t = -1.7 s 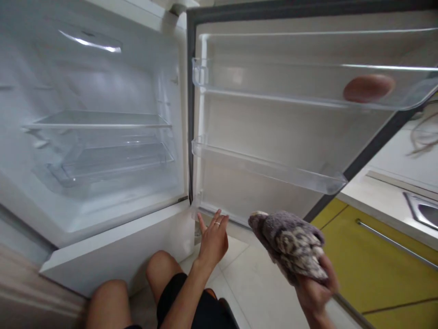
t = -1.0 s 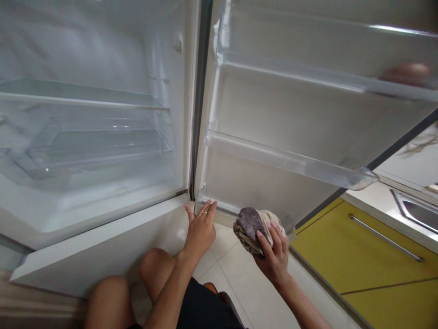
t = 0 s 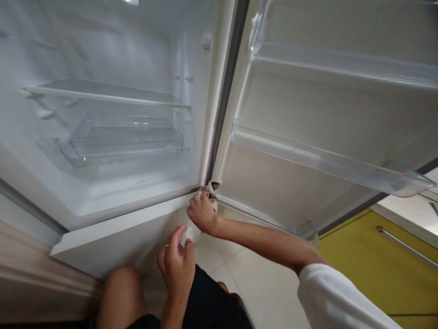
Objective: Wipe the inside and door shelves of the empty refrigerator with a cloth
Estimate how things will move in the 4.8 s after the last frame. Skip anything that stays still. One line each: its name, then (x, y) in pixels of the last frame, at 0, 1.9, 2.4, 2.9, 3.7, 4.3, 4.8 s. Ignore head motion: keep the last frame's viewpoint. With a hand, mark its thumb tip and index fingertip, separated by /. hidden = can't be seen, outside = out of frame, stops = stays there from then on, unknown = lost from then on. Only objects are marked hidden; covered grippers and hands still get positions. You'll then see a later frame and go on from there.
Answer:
purple and cream patterned cloth: (210, 194) (269, 250) (323, 259) (274, 217) (225, 208) (282, 233) (219, 192)
left hand: (186, 240)/(186, 226) (245, 223)/(246, 211) (247, 222)/(247, 209) (235, 227)/(247, 207) (236, 233)/(242, 209) stops
right hand: (190, 212)/(193, 211) (276, 247)/(276, 244) (338, 259)/(337, 249) (285, 218)/(271, 209) (232, 204)/(224, 202) (284, 226)/(275, 223) (233, 191)/(225, 185)

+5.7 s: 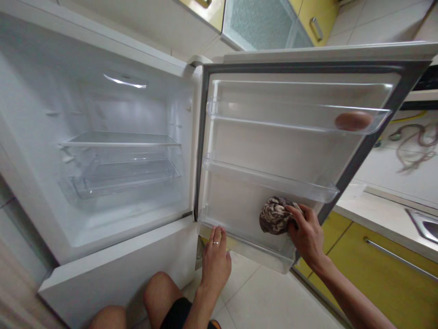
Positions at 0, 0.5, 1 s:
purple and cream patterned cloth: (277, 216) (216, 191) (216, 215)
right hand: (292, 219)/(284, 207) (225, 187)/(216, 178) (226, 212)/(217, 206)

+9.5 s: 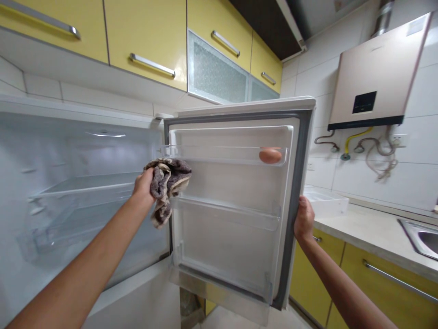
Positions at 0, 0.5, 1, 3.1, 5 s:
purple and cream patterned cloth: (227, 181) (213, 170) (198, 157) (118, 232) (240, 137)
right hand: (303, 198)/(295, 205) (303, 199)/(295, 205) (304, 200)/(295, 203) (233, 266)/(236, 240) (227, 127)/(240, 136)

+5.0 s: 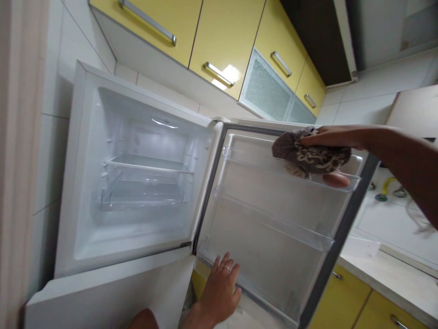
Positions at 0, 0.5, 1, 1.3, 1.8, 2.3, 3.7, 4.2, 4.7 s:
purple and cream patterned cloth: (309, 154) (269, 149) (240, 146) (246, 146) (266, 147) (288, 149) (144, 216) (139, 254) (137, 256)
left hand: (240, 289)/(240, 268) (237, 293)/(238, 272) (239, 301)/(237, 272) (236, 301)/(235, 269) (234, 301)/(235, 269) (232, 299)/(236, 269) (186, 270)/(185, 256) (124, 250)/(130, 242) (141, 255)/(127, 249)

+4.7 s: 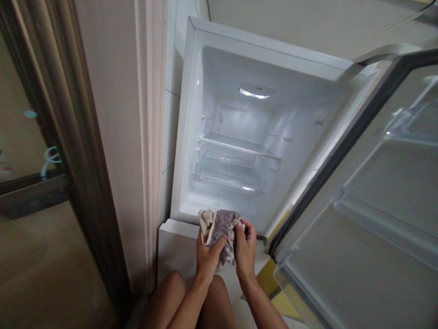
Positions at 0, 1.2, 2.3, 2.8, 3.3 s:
purple and cream patterned cloth: (220, 232) (241, 213) hidden hidden (197, 197)
left hand: (225, 234)/(213, 221) (201, 242)/(199, 223) (194, 220)/(196, 219) (195, 224)/(197, 225) (194, 224)/(196, 227)
right hand: (240, 224)/(241, 221) (236, 218)/(251, 212) unknown

